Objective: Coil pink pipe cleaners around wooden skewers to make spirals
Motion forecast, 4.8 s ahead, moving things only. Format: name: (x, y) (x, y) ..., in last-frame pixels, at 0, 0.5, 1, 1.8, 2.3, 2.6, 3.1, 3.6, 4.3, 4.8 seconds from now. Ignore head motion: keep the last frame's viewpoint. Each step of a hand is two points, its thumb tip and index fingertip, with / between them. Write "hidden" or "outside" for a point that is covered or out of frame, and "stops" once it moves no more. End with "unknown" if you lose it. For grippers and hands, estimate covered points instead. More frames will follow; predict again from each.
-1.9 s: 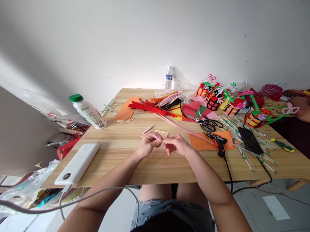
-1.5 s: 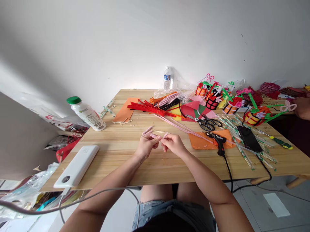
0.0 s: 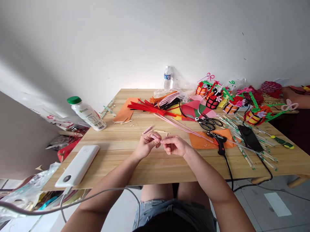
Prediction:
pink pipe cleaner coiled on a skewer: (156, 137) (154, 135) (154, 135) (152, 135) (154, 136) (154, 135) (153, 136) (153, 134) (147, 131) (147, 131)
left hand: (160, 140)/(159, 141) (161, 135)/(158, 139) (162, 136)/(160, 139) (161, 135)/(159, 139) (160, 138)/(160, 139) (161, 135)/(158, 139) (162, 137)/(160, 141) (160, 136)/(158, 139) (149, 130)/(145, 134) unknown
right hand: (162, 141)/(164, 145) (160, 138)/(163, 140) (162, 138)/(164, 142) (161, 136)/(163, 141) (162, 138)/(164, 143) (162, 138)/(162, 141) (161, 138)/(161, 141) (160, 139)/(162, 143) (165, 136)/(164, 137) (170, 136)/(165, 136)

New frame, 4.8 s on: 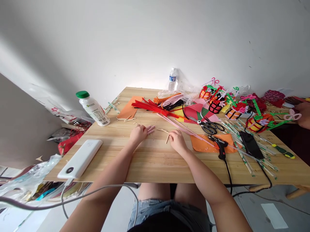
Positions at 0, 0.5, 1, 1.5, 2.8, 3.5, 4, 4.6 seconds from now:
long pink pipe cleaner: (188, 131) (188, 131) (188, 131) (186, 131) (177, 119) (173, 131) (167, 136) (168, 134)
right hand: (171, 137)/(167, 136) (171, 137)/(168, 138) (173, 136)/(169, 136) (180, 131)/(176, 129) (176, 127)/(174, 126) (171, 136)/(165, 133) (167, 144)/(164, 146) (165, 138)/(163, 137)

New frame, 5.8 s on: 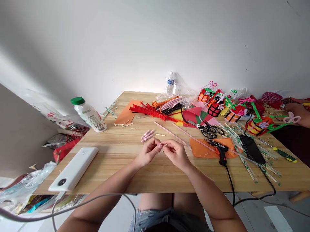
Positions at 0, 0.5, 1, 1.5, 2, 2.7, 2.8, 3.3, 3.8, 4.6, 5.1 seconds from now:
long pink pipe cleaner: (166, 146) (168, 151) (170, 154) (173, 152) (194, 163) stops
short wooden skewer: (161, 145) (159, 150) (160, 152) (162, 149) (161, 147) stops
left hand: (162, 145)/(160, 147) (160, 149)/(155, 151) (159, 154)/(157, 156) (163, 150)/(160, 151) (162, 149)/(162, 147) (162, 146)/(161, 148) (162, 146)/(161, 149) (163, 146)/(163, 149) (161, 144)/(161, 149) stops
right hand: (162, 147)/(161, 146) (161, 151)/(159, 152) (161, 155)/(159, 154) (163, 150)/(163, 151) (162, 147)/(164, 148) (162, 147)/(165, 145) (162, 147)/(164, 145) (163, 146)/(163, 147) (162, 146)/(161, 147) (162, 147)/(162, 148) (163, 146)/(164, 149)

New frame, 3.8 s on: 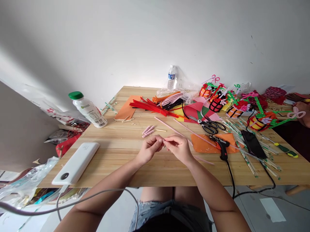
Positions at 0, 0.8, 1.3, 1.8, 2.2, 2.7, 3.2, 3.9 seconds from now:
long pink pipe cleaner: (195, 157) (196, 158) (196, 157) (196, 157) (197, 156) (192, 151) (191, 146) (190, 143)
short wooden skewer: (164, 141) (164, 142) (164, 142) (165, 143) (165, 143) (169, 154) (166, 144) (167, 152)
right hand: (164, 142)/(163, 142) (163, 143)/(164, 143) (165, 142)/(166, 144) (167, 142)/(163, 143) (166, 143)/(164, 146) (164, 146)/(166, 151) (166, 143)/(165, 146) (164, 145)/(165, 150)

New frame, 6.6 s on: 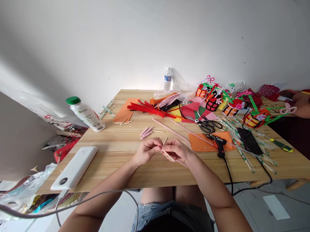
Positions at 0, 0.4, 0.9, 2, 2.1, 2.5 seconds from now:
long pink pipe cleaner: (184, 140) (186, 143) (185, 141) (185, 141) (185, 141) (188, 147)
short wooden skewer: (168, 155) (165, 145) (168, 155) (167, 152) (166, 152) (166, 146)

